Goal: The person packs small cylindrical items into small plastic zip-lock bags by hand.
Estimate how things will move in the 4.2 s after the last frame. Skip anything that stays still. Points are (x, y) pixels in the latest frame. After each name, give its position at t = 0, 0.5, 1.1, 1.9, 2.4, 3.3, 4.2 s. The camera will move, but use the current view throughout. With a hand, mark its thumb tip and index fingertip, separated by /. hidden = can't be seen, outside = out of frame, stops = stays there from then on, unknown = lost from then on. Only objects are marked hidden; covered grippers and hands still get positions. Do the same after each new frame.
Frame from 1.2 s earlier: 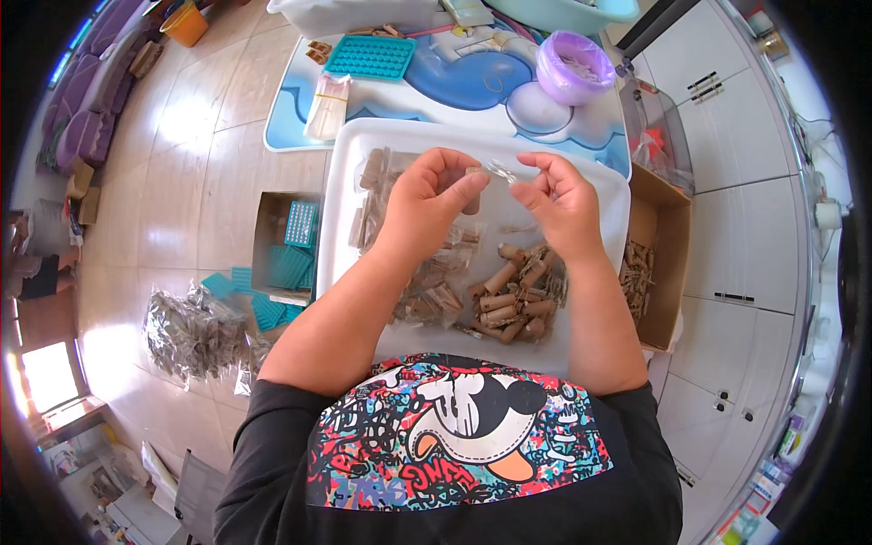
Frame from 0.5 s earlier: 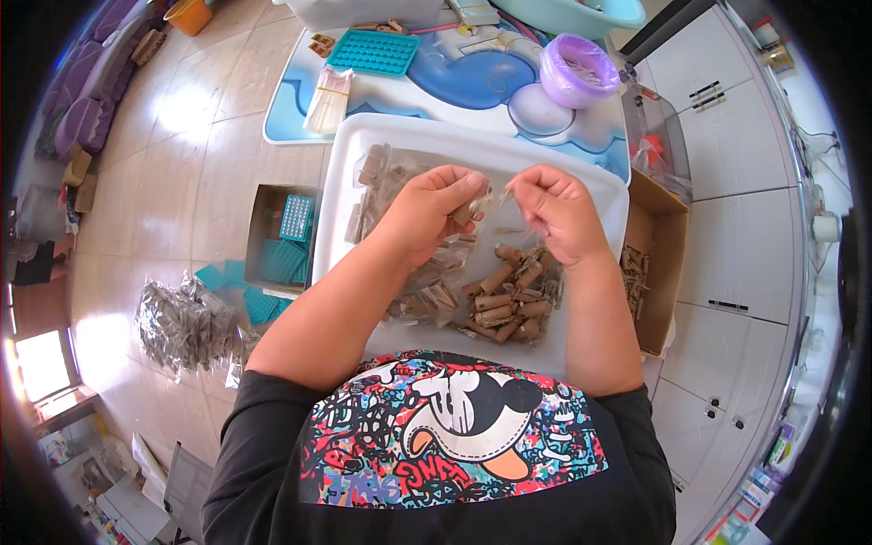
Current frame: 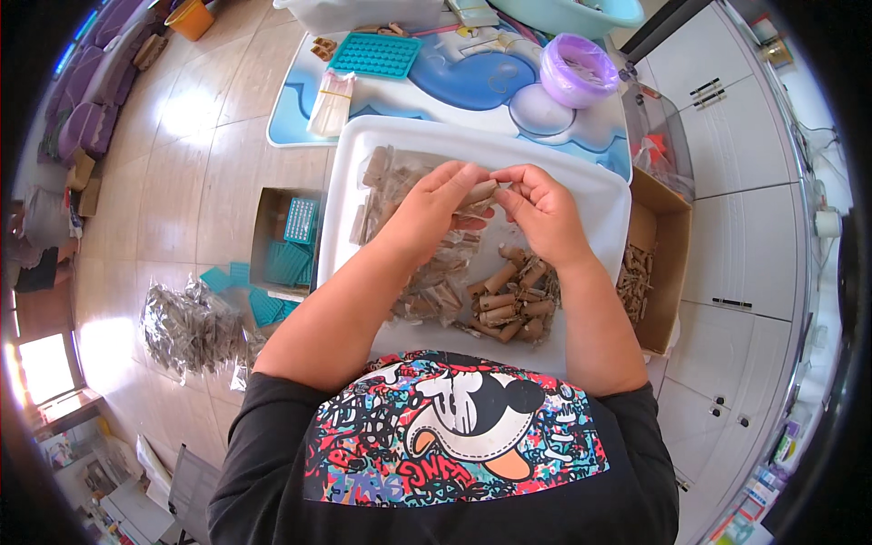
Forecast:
brown cardboard tube: (480, 192) (480, 201) (489, 191) (512, 173) (541, 161) (487, 198) (469, 201)
bunch of small silver metal pieces: (499, 195) (486, 212) (488, 205) (508, 189) (532, 175) (494, 205) (463, 184)
small clear zip-lock bag: hidden hidden hidden (363, 153) (452, 199) (473, 205) (468, 203)
left hand: (477, 173)/(487, 178) (460, 204)/(464, 155) (321, 125)/(307, 118) (360, 128)/(363, 127) (458, 195)/(454, 197) (480, 204)/(486, 201) (476, 192)/(480, 191)
right hand: (497, 195)/(492, 181) (500, 193)/(499, 190) (511, 188)/(512, 181) (527, 183)/(530, 172) (558, 174)/(567, 159) (504, 194)/(501, 184) (493, 202)/(490, 194)

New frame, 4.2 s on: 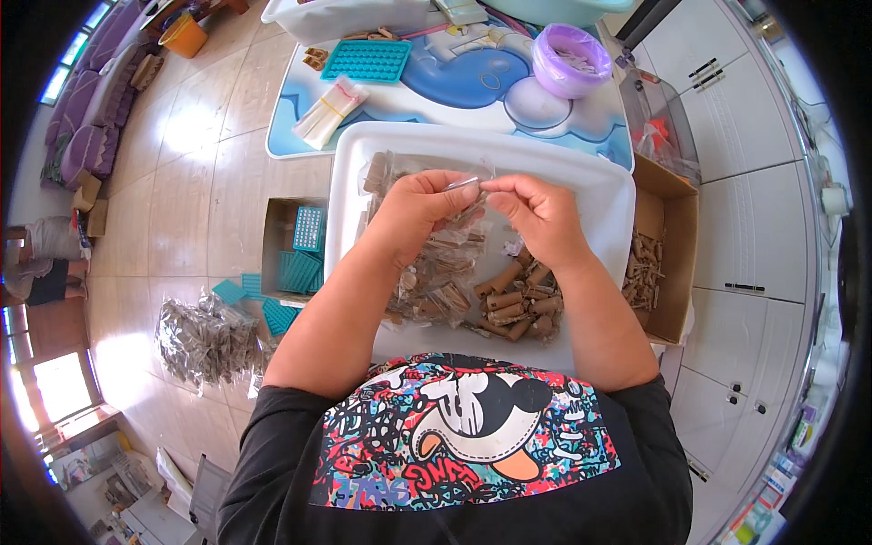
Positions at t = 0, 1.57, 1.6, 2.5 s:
brown cardboard tube: (470, 199) (485, 226) (486, 226) (482, 209)
bunch of small silver metal pieces: (463, 183) hidden hidden (496, 207)
small clear zip-lock bag: (469, 202) (488, 222) (489, 222) (487, 204)
left hand: (476, 190)/(480, 188) (490, 199)/(500, 190) (491, 200)/(501, 191) (468, 179)/(477, 172)
right hand: (493, 198)/(491, 190) (497, 180)/(498, 179) (501, 176)/(501, 179) (508, 182)/(504, 178)

